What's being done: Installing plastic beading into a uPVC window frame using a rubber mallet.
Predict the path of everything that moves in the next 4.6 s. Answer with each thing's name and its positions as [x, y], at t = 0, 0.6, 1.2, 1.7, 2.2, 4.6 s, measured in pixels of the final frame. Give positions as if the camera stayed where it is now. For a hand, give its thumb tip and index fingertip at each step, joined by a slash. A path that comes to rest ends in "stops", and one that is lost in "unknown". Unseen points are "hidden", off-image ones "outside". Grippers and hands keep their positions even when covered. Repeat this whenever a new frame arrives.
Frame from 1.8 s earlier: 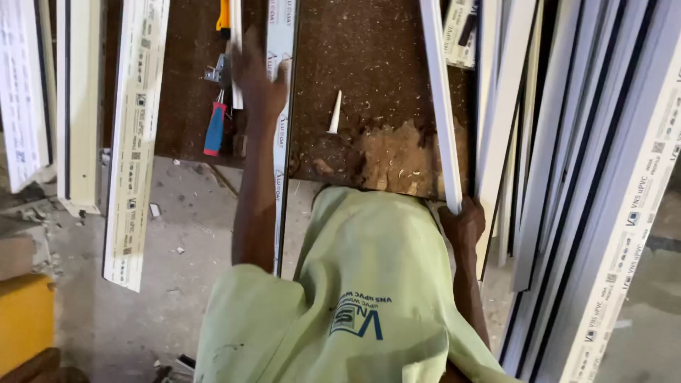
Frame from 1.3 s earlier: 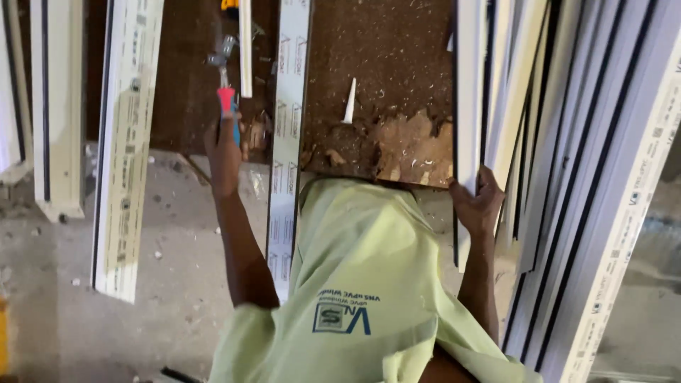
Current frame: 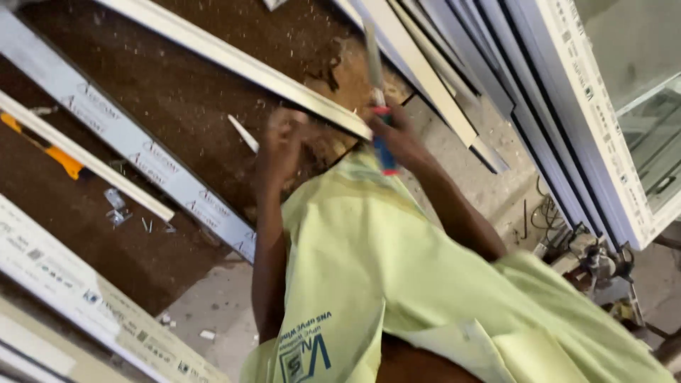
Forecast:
white plastic beading strip: [234, 56] [162, 42] [186, 30] [287, 28] hidden outside
chisel with blue and red handle: [380, 106] [405, 152] [392, 149] [379, 158] [370, 161] [371, 136]
left hand: [302, 118]/[293, 113] [207, 47]/[180, 41] [244, 22]/outside [334, 19]/[327, 3] unknown
right hand: [367, 117]/[369, 109] [407, 182]/[408, 146] [400, 171]/[400, 149] [390, 177]/[390, 161] [385, 181]/[383, 167] [387, 152]/[388, 145]

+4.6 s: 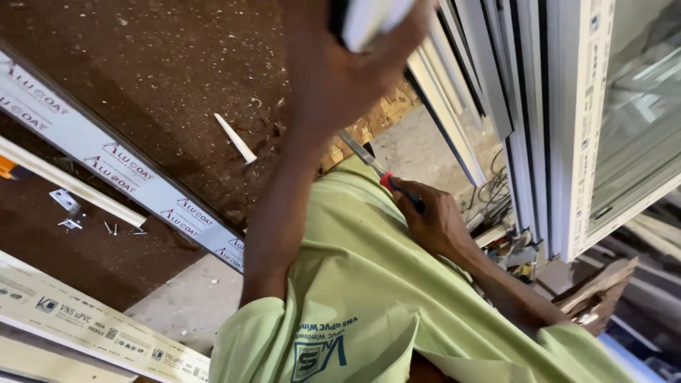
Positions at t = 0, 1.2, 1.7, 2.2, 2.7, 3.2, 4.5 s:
white plastic beading strip: [367, 21] [497, 163] [500, 158] [502, 153] [506, 147] [491, 98] [370, 161]
chisel with blue and red handle: [385, 179] [371, 161] [382, 175] [382, 177] [384, 171] [353, 159] [457, 108]
left hand: [426, 19]/outside [603, 176]/[587, 164] unknown
right hand: [398, 196]/[397, 182] [381, 156]/[386, 150] [395, 192]/[398, 177] [395, 192]/[395, 175] [395, 174]/[394, 174] [371, 187]/[373, 175] [452, 141]/[438, 128]

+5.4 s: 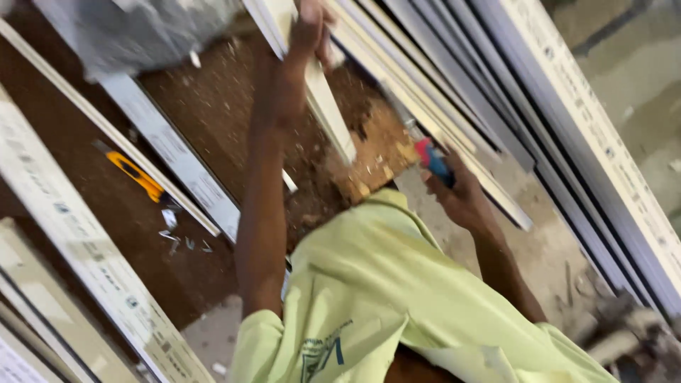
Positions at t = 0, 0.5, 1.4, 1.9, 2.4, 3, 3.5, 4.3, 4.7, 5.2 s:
white plastic beading strip: [296, 48] [363, 72] [441, 99] [454, 113] [473, 138] hidden hidden [448, 117] [479, 81] [252, 48]
chisel with blue and red handle: [420, 144] [412, 193] [413, 186] [403, 188] [395, 190] [405, 188] [400, 185] [390, 165] [391, 170] [403, 173]
right hand: [429, 177]/[438, 157] [424, 205]/[423, 194] [417, 197]/[417, 194] [401, 187]/[410, 187] [395, 191]/[399, 196] [406, 198]/[410, 192] [401, 190]/[406, 187] [388, 164]/[396, 165] [416, 186]/[424, 192] [407, 179]/[410, 170]

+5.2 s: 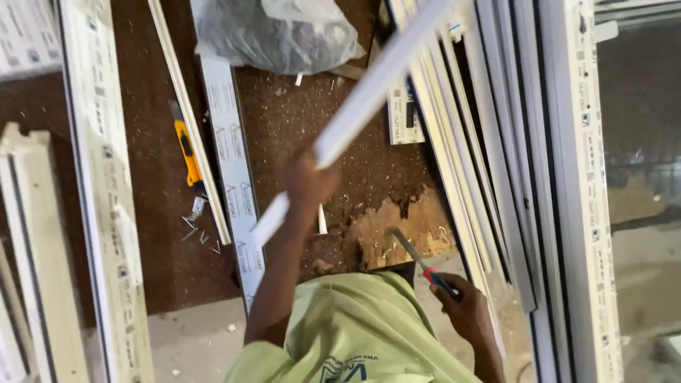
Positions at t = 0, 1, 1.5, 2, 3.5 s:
white plastic beading strip: [356, 112] [210, 104] [188, 77] [252, 98] [612, 373]
chisel with blue and red handle: [427, 271] [327, 146] [327, 146] [327, 146] hidden
translucent plastic bag of hardware: [277, 32] outside [277, 6] [277, 6] hidden
left hand: [336, 162]/[323, 153] [222, 159]/[196, 174] [226, 162]/[198, 175] [281, 196]/[258, 197] outside/[523, 354]
right hand: [432, 284]/[435, 273] outside [301, 139]/[304, 107] [415, 258]/[433, 241] outside

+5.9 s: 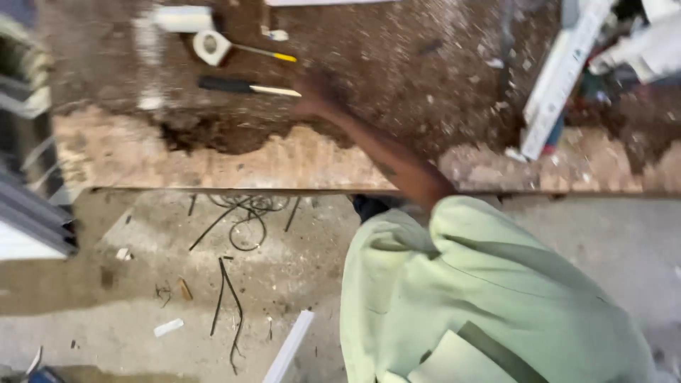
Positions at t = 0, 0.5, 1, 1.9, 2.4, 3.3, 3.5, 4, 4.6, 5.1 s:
red-faced mallet with black grip: [261, 88] [283, 239] [258, 349] outside outside outside outside outside outside outside
right hand: [296, 113]/[291, 92] [309, 290]/[309, 287] [257, 377]/[254, 377] outside outside outside outside outside outside outside

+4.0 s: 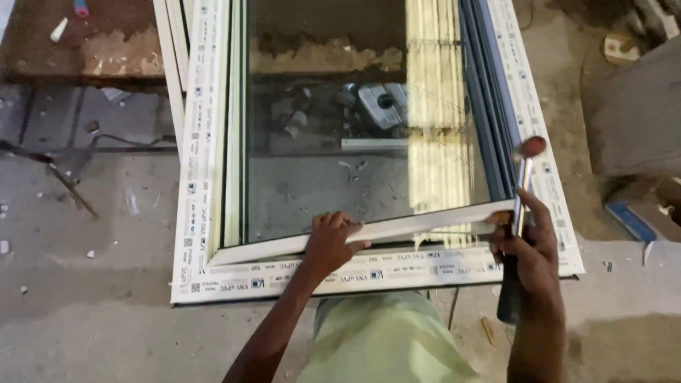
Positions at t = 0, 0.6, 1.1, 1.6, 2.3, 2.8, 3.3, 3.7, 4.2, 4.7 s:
white plastic beading strip: [367, 231] [367, 233] [399, 228] [376, 217] [410, 221] [399, 221] [381, 202] [366, 223] [398, 218] [399, 217]
red-faced mallet with black grip: [518, 223] [655, 226] [542, 202] [547, 205] [581, 172] [578, 175] [546, 176] [555, 185] [576, 181] [580, 188]
left hand: [369, 242]/[361, 223] [446, 236]/[440, 212] [469, 238]/[439, 211] [457, 218]/[441, 207] [464, 222]/[449, 208] [462, 226]/[442, 212] [460, 186]/[446, 180] [462, 219]/[454, 207] [459, 210]/[455, 202] [456, 209]/[458, 202]
right hand: [503, 240]/[517, 185] [643, 242]/[643, 220] [527, 200]/[527, 186] [562, 216]/[540, 199] [584, 178]/[562, 174] [575, 178]/[555, 174] [543, 192]/[533, 157] [552, 201]/[541, 172] [576, 190]/[555, 168] [586, 202]/[571, 173]

